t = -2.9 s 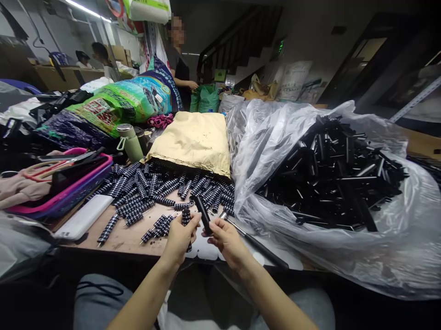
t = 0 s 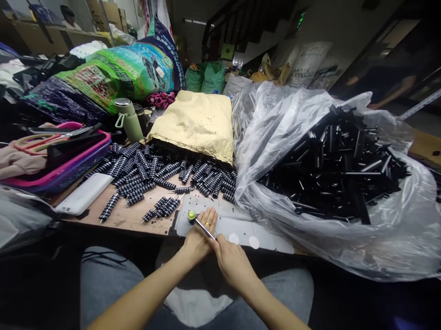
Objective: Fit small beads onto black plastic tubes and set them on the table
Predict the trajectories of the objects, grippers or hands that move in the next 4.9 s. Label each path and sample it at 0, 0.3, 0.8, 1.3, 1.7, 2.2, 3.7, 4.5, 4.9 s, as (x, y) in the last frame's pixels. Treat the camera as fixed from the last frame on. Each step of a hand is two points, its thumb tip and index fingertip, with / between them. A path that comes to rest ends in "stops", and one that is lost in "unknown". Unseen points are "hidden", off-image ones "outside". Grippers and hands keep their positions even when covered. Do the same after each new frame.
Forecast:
small hammer with yellow-green head and black handle: (212, 237) (239, 226) (254, 232) (254, 232) (254, 232) (254, 232) (244, 222) (218, 220) (241, 225)
black and white beaded roller: hidden hidden hidden (206, 199) (208, 213) (199, 217) (204, 217) hidden hidden
black plastic tube piece: hidden hidden hidden (263, 182) (217, 204) (214, 222) (207, 214) hidden hidden
left hand: (214, 229)/(219, 212) (217, 224)/(220, 217) (190, 175)/(187, 174) (214, 199)/(215, 197) (217, 211)/(216, 210) (203, 200)/(208, 197) (198, 220)/(208, 214) (208, 223)/(212, 218) (183, 173)/(180, 172)
right hand: (213, 239)/(215, 249) (240, 227)/(244, 236) (272, 189)/(272, 190) (272, 174)/(276, 174) (229, 195)/(215, 205) (206, 242)/(220, 197) (244, 224)/(245, 229) (217, 224)/(217, 234) (235, 222)/(241, 228)

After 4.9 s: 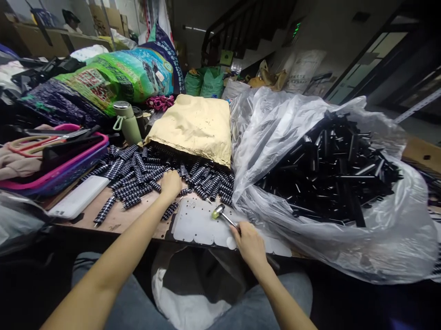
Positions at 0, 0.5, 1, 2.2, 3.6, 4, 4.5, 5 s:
small hammer with yellow-green head and black handle: (238, 229) (247, 239) (247, 239) (247, 239) (247, 239) (236, 241) (218, 237) (205, 251)
black and white beaded roller: hidden (184, 175) (214, 221) (200, 229) (208, 223) (207, 224) (194, 224) (197, 229)
black plastic tube piece: hidden hidden (227, 237) (212, 234) (212, 221) (210, 221) (194, 222) (197, 226)
left hand: (180, 177)/(177, 176) (187, 175)/(188, 170) (230, 232)/(228, 225) (208, 208)/(212, 206) (204, 228)/(212, 218) (198, 226)/(208, 219) (211, 232)/(217, 221) (216, 241)/(221, 224)
right hand: (232, 226)/(238, 232) (259, 183)/(265, 180) (246, 237)/(241, 238) (206, 264)/(218, 209) (220, 229)/(226, 211) (238, 238)/(239, 249) (215, 238)/(216, 250) (203, 247)/(203, 245)

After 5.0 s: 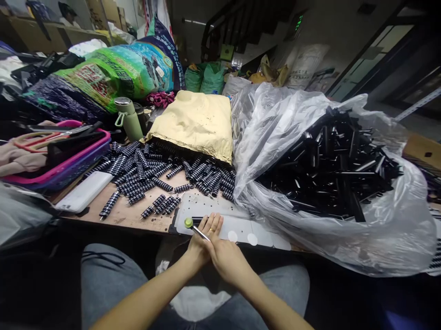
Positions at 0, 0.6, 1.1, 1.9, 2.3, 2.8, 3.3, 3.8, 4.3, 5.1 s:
small hammer with yellow-green head and black handle: (209, 241) (243, 223) (248, 229) (248, 229) (248, 229) (248, 229) (248, 229) (248, 229) (243, 218) (221, 216)
black and white beaded roller: (200, 222) (199, 227) (198, 231) hidden hidden hidden hidden hidden hidden hidden
black plastic tube piece: (200, 219) (200, 226) (200, 232) hidden hidden hidden hidden hidden hidden hidden
black and white beaded roller: hidden hidden hidden (218, 217) (215, 211) (207, 223) (208, 222) (205, 219) (206, 216) hidden
black plastic tube piece: hidden hidden hidden (250, 195) (222, 228) (212, 224) (212, 222) (208, 218) (209, 214) hidden
left hand: (218, 233)/(223, 217) (223, 223)/(223, 215) (202, 168)/(204, 160) (234, 205)/(232, 208) (228, 217)/(222, 214) (211, 200)/(216, 203) (214, 200)/(216, 204) (211, 210)/(210, 203) (203, 219)/(209, 211) (211, 225)/(216, 221)
right hand: (206, 238)/(206, 237) (234, 220)/(240, 226) (274, 173)/(276, 173) (263, 203)/(261, 199) (223, 241)/(221, 201) (210, 244)/(217, 199) (205, 244)/(216, 199) (199, 234)/(209, 199) (242, 222)/(242, 227) (223, 221)/(225, 230)

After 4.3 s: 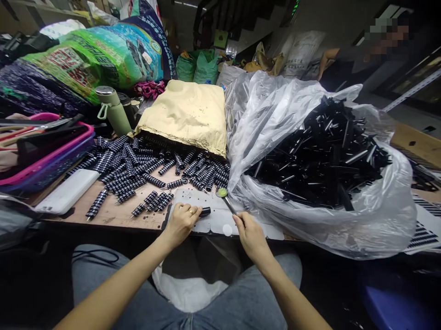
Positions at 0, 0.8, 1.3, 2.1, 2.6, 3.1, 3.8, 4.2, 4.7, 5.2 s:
small hammer with yellow-green head and black handle: (236, 215) (214, 214) (232, 220) (242, 231) (242, 231) (242, 231) (242, 231) (242, 231) (242, 212) (214, 224)
black and white beaded roller: hidden hidden hidden (194, 195) (194, 202) (195, 210) (194, 230) (196, 217) (206, 216) (201, 219)
black plastic tube piece: hidden hidden hidden (271, 181) (207, 215) (216, 208) (199, 227) (198, 214) (209, 214) (201, 216)
left hand: (197, 216)/(203, 208) (205, 222)/(210, 218) (179, 164)/(176, 159) (203, 197)/(200, 201) (209, 205)/(201, 207) (200, 211)/(201, 205) (202, 206)/(205, 206) (202, 216)/(201, 200) (199, 218)/(209, 212) (213, 233)/(215, 214)
right hand: (237, 219)/(237, 223) (217, 219)/(219, 227) (228, 213)/(233, 215) (264, 182)/(264, 178) (212, 238)/(220, 195) (209, 220)/(218, 197) (193, 253)/(201, 201) (191, 231)/(198, 198) (243, 216)/(242, 225) (216, 226)/(213, 236)

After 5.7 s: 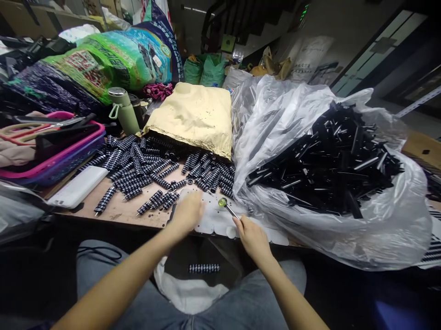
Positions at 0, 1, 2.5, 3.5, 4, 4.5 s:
small hammer with yellow-green head and black handle: (238, 220) (255, 225) stops
black and white beaded roller: hidden (203, 207) (205, 215) (200, 230) (202, 221) (208, 214)
black plastic tube piece: hidden (234, 187) (218, 230) (206, 229) (205, 218) (212, 212)
left hand: (204, 201)/(203, 196) (215, 194)/(213, 199) (216, 227)/(208, 229) (206, 207)/(209, 213) (208, 205)/(211, 205) (201, 217)/(210, 209)
right hand: (235, 220)/(239, 229) (227, 207)/(220, 207) (233, 254)/(210, 203) (201, 255)/(207, 204) (200, 236)/(208, 198) (250, 224)/(251, 227)

